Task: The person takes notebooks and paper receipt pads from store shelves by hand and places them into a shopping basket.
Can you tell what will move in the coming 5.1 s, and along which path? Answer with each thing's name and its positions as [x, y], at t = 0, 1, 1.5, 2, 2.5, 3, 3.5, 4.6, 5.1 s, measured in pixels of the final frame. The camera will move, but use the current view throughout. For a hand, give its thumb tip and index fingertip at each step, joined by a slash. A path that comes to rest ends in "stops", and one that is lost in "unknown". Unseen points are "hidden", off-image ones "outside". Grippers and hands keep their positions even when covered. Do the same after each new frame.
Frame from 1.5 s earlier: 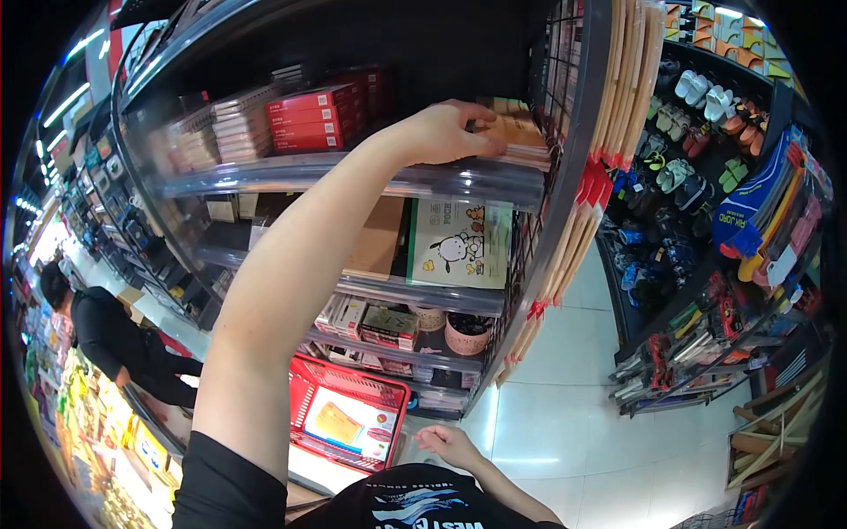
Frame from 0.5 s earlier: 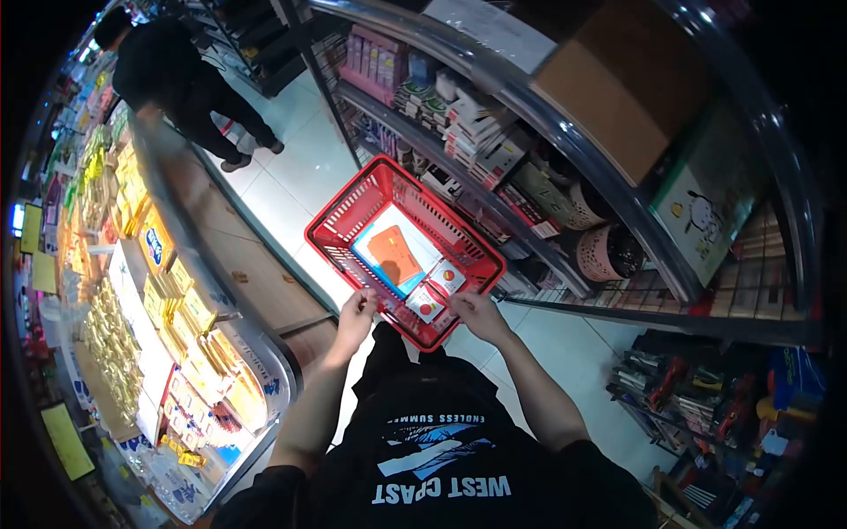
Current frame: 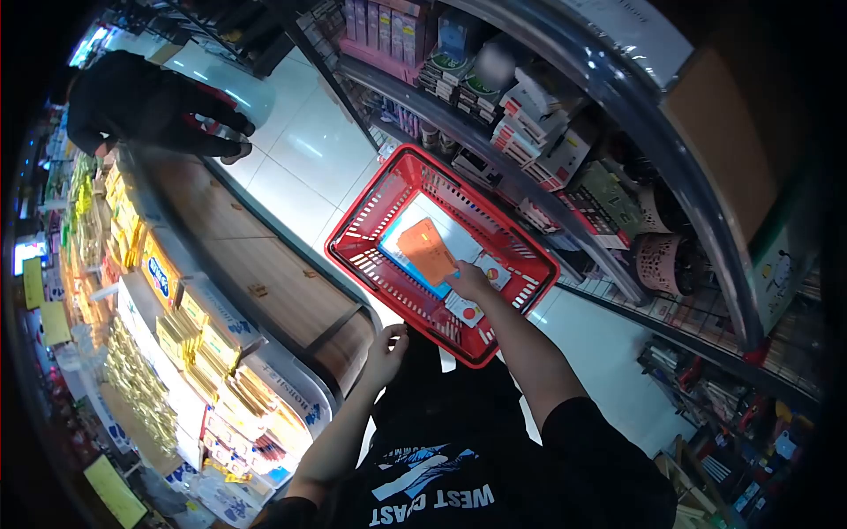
orange receipt pad: [429, 253] [428, 256] [426, 255] [429, 261] [425, 316] [499, 323] [777, 408] hidden hidden
left hand: [406, 337]/[405, 329] [417, 357]/[416, 347] [430, 392]/[429, 382] [399, 367]/[399, 359] [399, 288]/[405, 266] [479, 325]/[498, 299] unknown
right hand: [443, 277]/[454, 263] [447, 268]/[452, 264] [442, 266]/[451, 259] [438, 273]/[442, 272] [443, 360]/[448, 349] [528, 391]/[535, 349] [703, 447]/[712, 421] [619, 373]/[604, 361] [589, 367]/[573, 358]

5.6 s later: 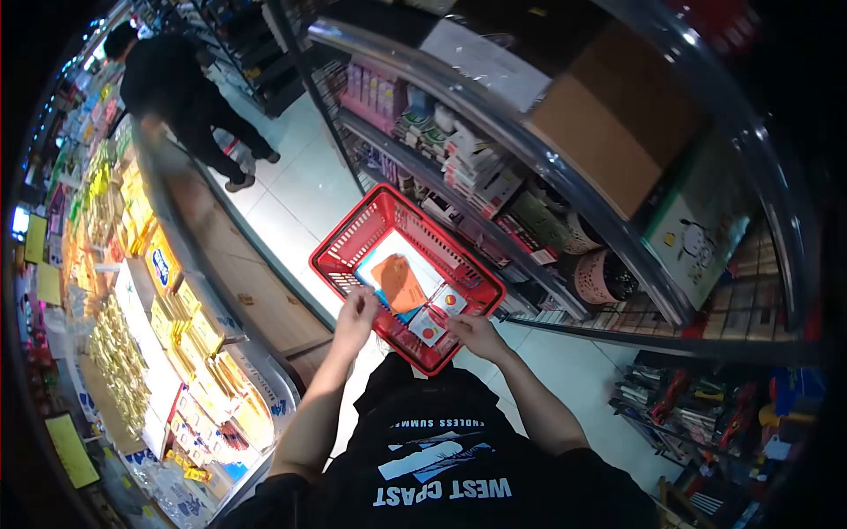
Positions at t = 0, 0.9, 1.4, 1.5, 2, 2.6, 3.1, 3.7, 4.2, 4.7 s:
orange receipt pad: [398, 282] [394, 283] [387, 292] [383, 295] [425, 297] [511, 302] [792, 236] [809, 191] [800, 200] [824, 250]
left hand: [375, 297]/[375, 292] [358, 369]/[358, 364] [359, 327]/[360, 318] [360, 317]/[358, 299] [405, 305]/[413, 284] [486, 354]/[506, 288] unknown
right hand: [450, 325]/[446, 323] [399, 292]/[407, 287] [393, 304]/[400, 299] [395, 312]/[401, 304] [456, 327]/[464, 312] [544, 341]/[555, 310] [601, 347]/[598, 323] [549, 353]/[539, 341] [542, 351]/[531, 340] [531, 353]/[521, 343]

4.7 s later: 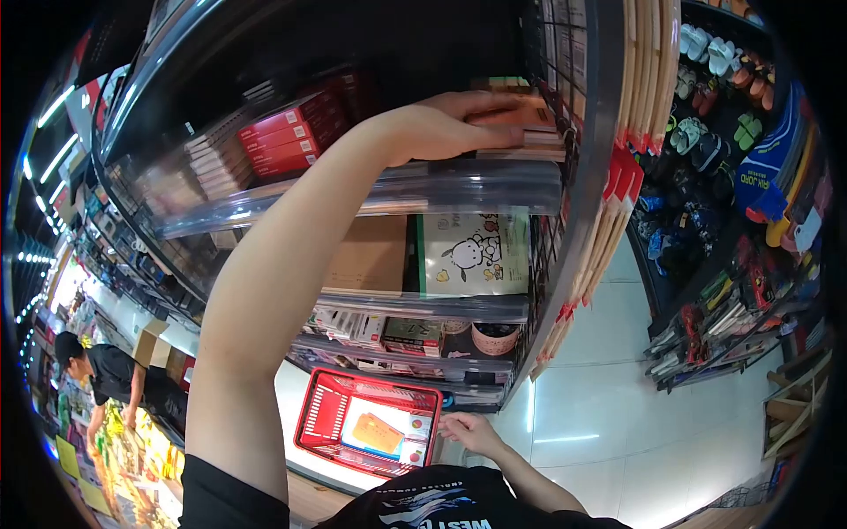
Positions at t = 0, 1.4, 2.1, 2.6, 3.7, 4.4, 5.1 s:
orange receipt pad: [379, 432] [379, 432] [370, 431] [382, 436] [365, 422] [381, 170] [495, 100]
left hand: [530, 138]/[522, 109] [423, 195]/[429, 152] [358, 486]/[361, 485] [365, 506]/[368, 504] [342, 440]/[347, 425] [335, 191]/[343, 143] [481, 94]/[461, 77]
right hand: [449, 423]/[441, 421] [436, 426]/[431, 428] [380, 434]/[387, 428] [386, 436]/[395, 428] [362, 441]/[362, 429] [456, 421]/[447, 415] [462, 430]/[453, 427]

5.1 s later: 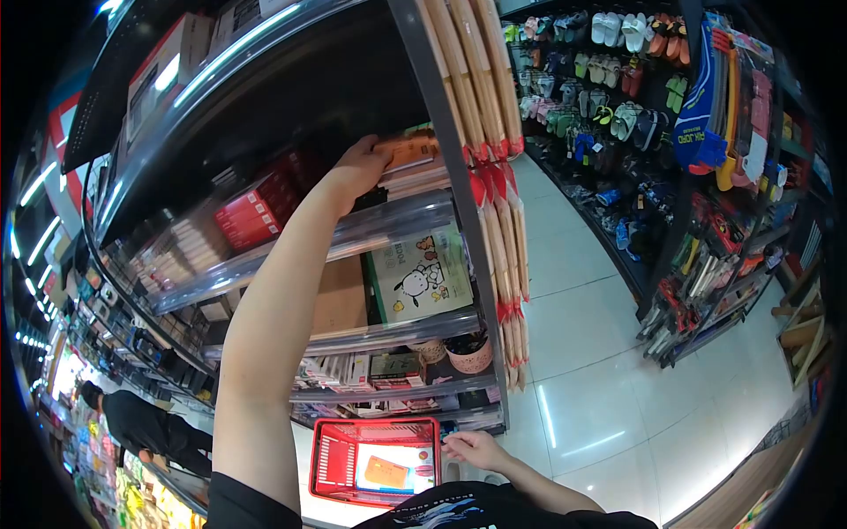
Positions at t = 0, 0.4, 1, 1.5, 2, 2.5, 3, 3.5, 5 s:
orange receipt pad: [386, 472] [386, 472] [386, 472] [386, 472] [385, 473] [384, 475] [381, 474] [370, 482] [338, 176]
orange receipt pad: hidden hidden hidden hidden hidden hidden hidden [365, 469] [412, 456]
left hand: [387, 150]/[374, 138] [407, 144]/[383, 139] [319, 346]/[299, 312] [365, 501]/[363, 498] [368, 509]/[361, 502] [369, 508]/[361, 501] [364, 498]/[365, 496] [355, 482]/[347, 472] [306, 172]/[312, 147]
right hand: [451, 442]/[444, 442] [445, 444]/[438, 444] [430, 451]/[426, 454] [388, 465]/[394, 465] [391, 476]/[398, 465] [391, 473]/[396, 466] [380, 470]/[386, 466] [381, 474]/[387, 475] [425, 457]/[427, 460]

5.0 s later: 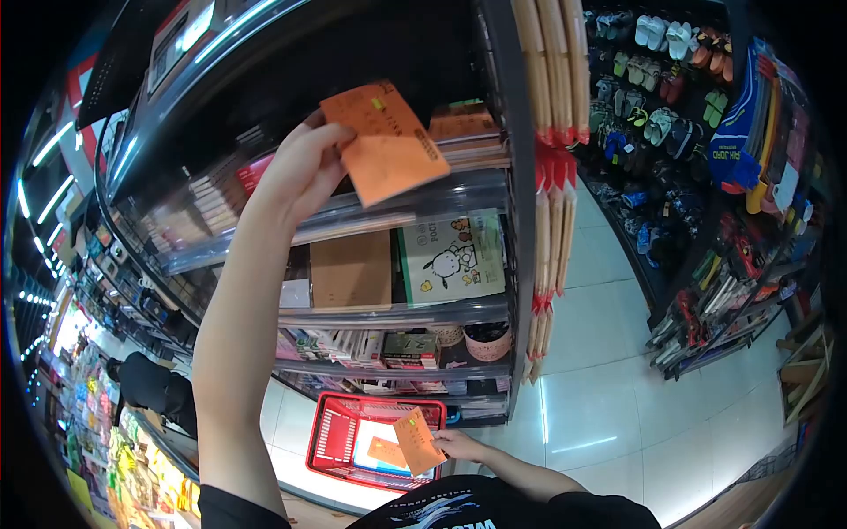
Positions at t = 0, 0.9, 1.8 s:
orange receipt pad: [384, 142] [460, 122] [449, 128]
orange receipt pad: [418, 440] [422, 436] [413, 401]
left hand: [350, 132]/[357, 108] [449, 88]/[425, 92] [359, 352]/[340, 324]
right hand: [431, 443]/[432, 446] [439, 438]/[437, 441] [441, 411]/[435, 413]

